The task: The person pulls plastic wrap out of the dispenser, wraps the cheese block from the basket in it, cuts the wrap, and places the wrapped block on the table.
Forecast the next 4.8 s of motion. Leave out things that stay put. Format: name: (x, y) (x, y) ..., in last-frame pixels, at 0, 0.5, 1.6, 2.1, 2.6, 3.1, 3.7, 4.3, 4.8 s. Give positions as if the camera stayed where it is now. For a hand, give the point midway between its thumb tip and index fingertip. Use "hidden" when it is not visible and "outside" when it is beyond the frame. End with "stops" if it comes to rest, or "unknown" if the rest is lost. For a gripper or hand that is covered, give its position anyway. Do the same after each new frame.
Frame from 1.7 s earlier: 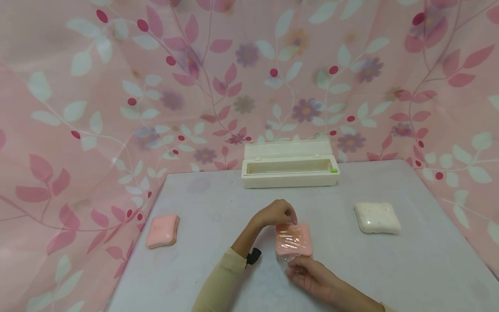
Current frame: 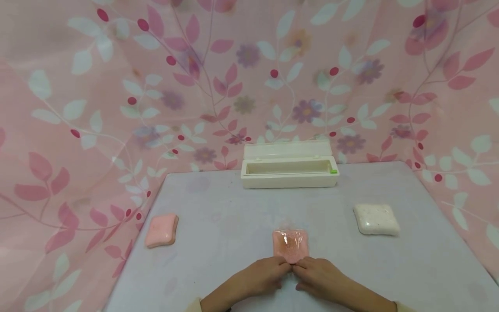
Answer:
pink cheese block: (291, 244) (289, 242) (289, 249) (289, 252) (291, 252) (292, 251) (287, 242) (292, 241) (288, 234)
left hand: (285, 282) (285, 271) (281, 252) (285, 259) (284, 260) (299, 261) (292, 263) (285, 250) (286, 244)
right hand: (294, 283) (292, 274) (295, 251) (290, 262) (291, 261) (308, 237) (316, 230) (313, 235) (307, 243)

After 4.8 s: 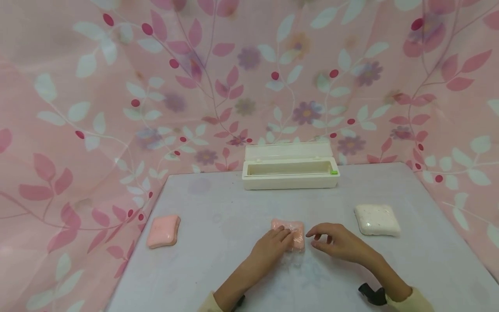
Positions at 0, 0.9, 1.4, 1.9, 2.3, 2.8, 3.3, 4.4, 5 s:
pink cheese block: (289, 235) (288, 234) (287, 232) (289, 239) (290, 239) (288, 237) (292, 245) (299, 245) (369, 188)
left hand: (287, 244) (285, 258) (284, 244) (282, 238) (285, 243) (280, 248) (280, 236) (287, 252) (276, 249)
right hand: (309, 243) (292, 261) (293, 249) (295, 244) (291, 245) (298, 247) (299, 237) (309, 246) (379, 194)

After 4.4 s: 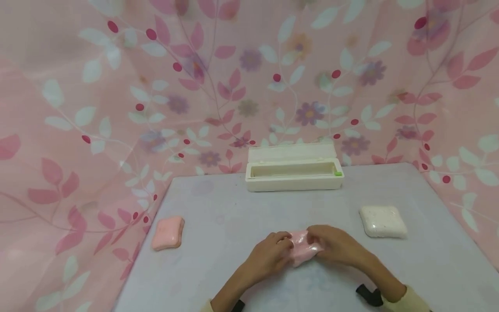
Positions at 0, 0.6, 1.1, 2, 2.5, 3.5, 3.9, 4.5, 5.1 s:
pink cheese block: (302, 247) (374, 189) (377, 193) stops
clear plastic wrap sheet: hidden hidden hidden hidden hidden (293, 172) (293, 168) (296, 155) (294, 142)
left hand: (290, 255) (280, 251) (273, 251) (262, 178) (265, 178) (262, 170) (260, 161) (257, 143) (247, 115)
right hand: (313, 248) (384, 195) (386, 199) (331, 174) (321, 176) (323, 167) (323, 155) (333, 137) (345, 106)

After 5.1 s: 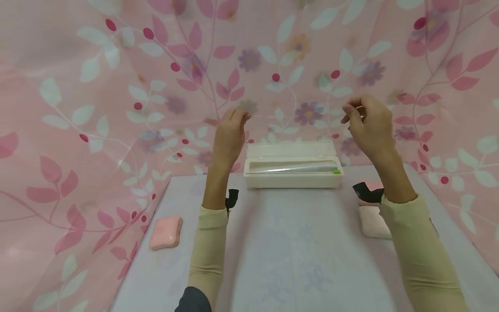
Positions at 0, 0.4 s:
left hand: (246, 115) (241, 94)
right hand: (344, 105) (351, 83)

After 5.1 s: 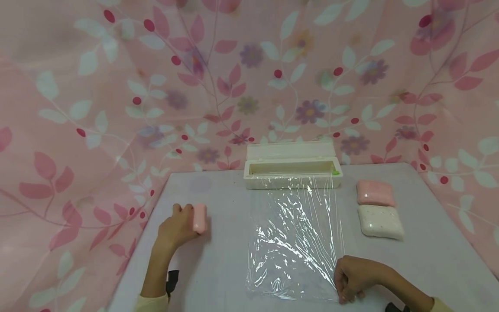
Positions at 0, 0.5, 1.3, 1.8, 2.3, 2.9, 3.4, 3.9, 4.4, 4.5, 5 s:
pink cheese block: (198, 218) (264, 221) (300, 238) (298, 239) stops
clear plastic wrap sheet: (294, 239) (294, 240) (299, 239) (298, 239) (295, 238) (295, 238) (296, 229) (295, 220) stops
left hand: (194, 222) (260, 227) (297, 244) (290, 247) (261, 293) (252, 292) (256, 259) (256, 229) (259, 233) (259, 232) (275, 246)
right hand: (343, 303) (342, 303) (341, 304) (342, 302) (341, 302) (341, 302) (343, 271) (334, 234) (326, 234) (326, 233) (312, 238)

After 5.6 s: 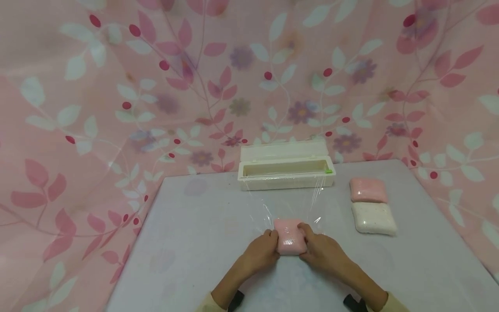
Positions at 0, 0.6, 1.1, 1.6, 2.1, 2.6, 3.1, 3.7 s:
pink cheese block: (290, 237) (290, 209) (289, 198) stops
clear plastic wrap sheet: (288, 215) (289, 200) stops
left hand: (276, 250) (278, 207) (275, 190) (275, 189) (273, 190) (273, 191) (273, 190) (312, 171)
right hand: (299, 242) (300, 203) (298, 188) (299, 187) (326, 172) stops

